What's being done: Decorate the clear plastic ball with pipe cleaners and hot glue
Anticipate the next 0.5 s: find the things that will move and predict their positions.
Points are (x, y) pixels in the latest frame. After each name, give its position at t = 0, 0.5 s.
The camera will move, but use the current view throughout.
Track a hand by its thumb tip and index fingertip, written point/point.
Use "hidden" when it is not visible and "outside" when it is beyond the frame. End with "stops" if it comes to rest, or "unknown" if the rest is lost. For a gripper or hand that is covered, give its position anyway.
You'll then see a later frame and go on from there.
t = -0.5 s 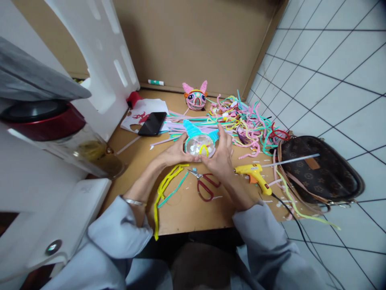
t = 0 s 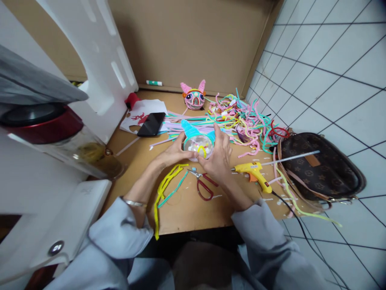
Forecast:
right hand: (197, 151)/(214, 123) (207, 151)/(225, 124)

